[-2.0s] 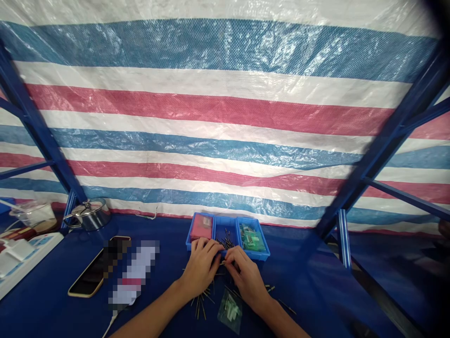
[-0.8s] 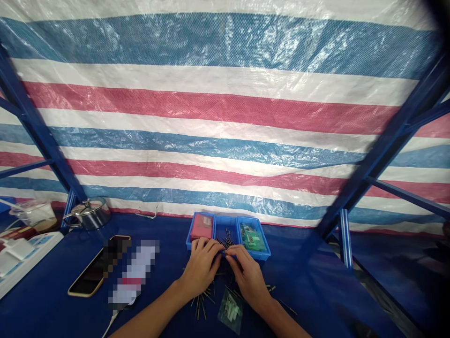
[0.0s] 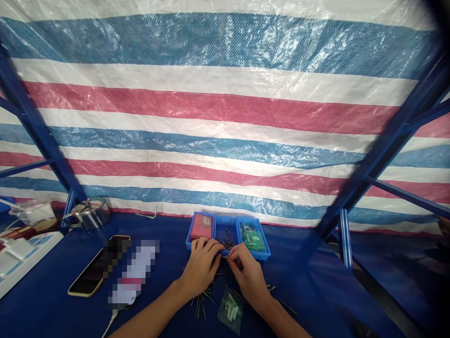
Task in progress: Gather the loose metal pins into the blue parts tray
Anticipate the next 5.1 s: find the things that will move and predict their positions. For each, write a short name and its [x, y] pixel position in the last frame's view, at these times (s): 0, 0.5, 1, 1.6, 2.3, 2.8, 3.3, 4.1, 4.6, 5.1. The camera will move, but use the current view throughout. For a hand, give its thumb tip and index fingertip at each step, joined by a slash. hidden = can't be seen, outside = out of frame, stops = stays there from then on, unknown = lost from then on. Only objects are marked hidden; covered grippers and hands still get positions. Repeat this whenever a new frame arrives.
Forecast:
thin metal pin: [226, 258] [227, 255] [228, 252] [232, 241] [229, 244] [225, 245] [226, 248] hidden hidden hidden
right hand: [230, 257]/[232, 263] [229, 256]/[228, 259] [231, 254]/[227, 258] [236, 251]/[231, 238] [237, 249]/[229, 246] [232, 252]/[224, 248] [232, 255]/[225, 252] [226, 268]/[227, 270] [229, 269]/[226, 271] [225, 270]/[225, 272]

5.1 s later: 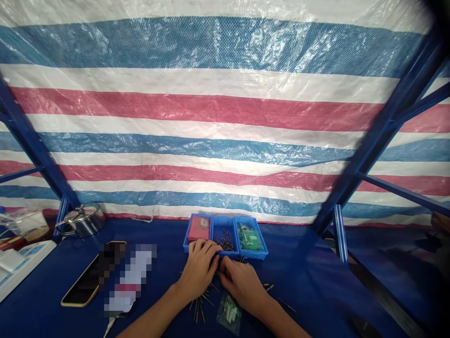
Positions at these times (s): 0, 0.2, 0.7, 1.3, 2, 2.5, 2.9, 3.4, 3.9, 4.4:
thin metal pin: hidden [219, 273] [221, 266] [223, 257] [227, 252] [228, 257] [225, 257] [226, 253] [227, 250] [230, 247]
right hand: [223, 272]/[223, 273] [224, 272]/[224, 274] [225, 269]/[225, 272] [226, 259]/[226, 263] [234, 252]/[227, 253] [227, 256]/[228, 260] [225, 255]/[229, 263] [227, 253]/[230, 263] [232, 250]/[226, 253] [237, 249]/[229, 249]

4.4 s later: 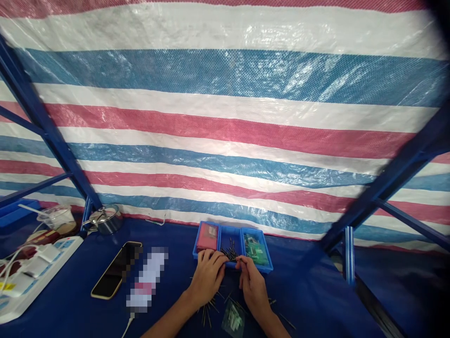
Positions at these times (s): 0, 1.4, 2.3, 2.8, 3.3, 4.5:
thin metal pin: [237, 260] [244, 270] [241, 271] [243, 263] [244, 265] [243, 258]
right hand: [243, 263]/[235, 261] [248, 271]/[243, 269] [245, 270]/[243, 273] [250, 270]/[243, 262] [249, 268]/[246, 268] [248, 270]/[242, 260]

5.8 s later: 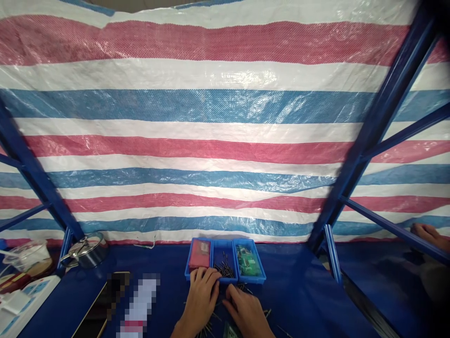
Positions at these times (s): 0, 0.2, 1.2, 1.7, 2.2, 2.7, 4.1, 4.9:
small clear plastic bag of parts: [230, 331] [230, 331] outside outside stops
right hand: [228, 300]/[228, 300] [227, 297]/[229, 301] [240, 327]/[255, 291] [228, 324]/[233, 288] [234, 309]/[228, 297] [231, 303]/[228, 308] [234, 292]/[229, 291] [238, 288]/[232, 282]

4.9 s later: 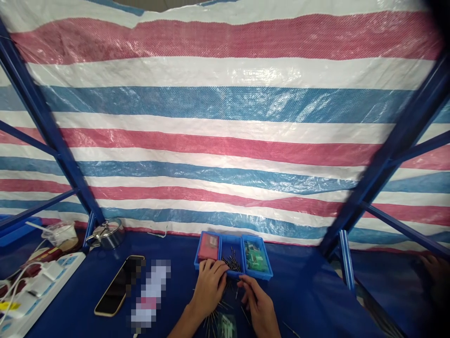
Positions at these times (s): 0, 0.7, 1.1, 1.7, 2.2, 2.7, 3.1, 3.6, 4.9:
right hand: [245, 283]/[239, 277] [240, 283]/[243, 290] [238, 284]/[241, 292] [241, 282]/[242, 287] [238, 285]/[241, 292] [238, 285]/[242, 292] [238, 284]/[241, 292] [241, 283]/[238, 289] [243, 282]/[236, 286]

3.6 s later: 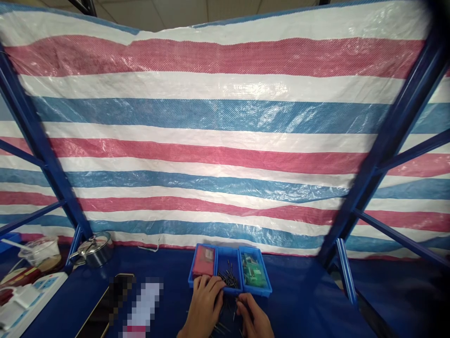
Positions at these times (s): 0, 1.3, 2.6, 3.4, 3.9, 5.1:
right hand: [239, 302]/[236, 308] [241, 301]/[234, 305] [244, 301]/[243, 299] [243, 310]/[241, 308] [243, 312]/[237, 309] [240, 303]/[236, 299]

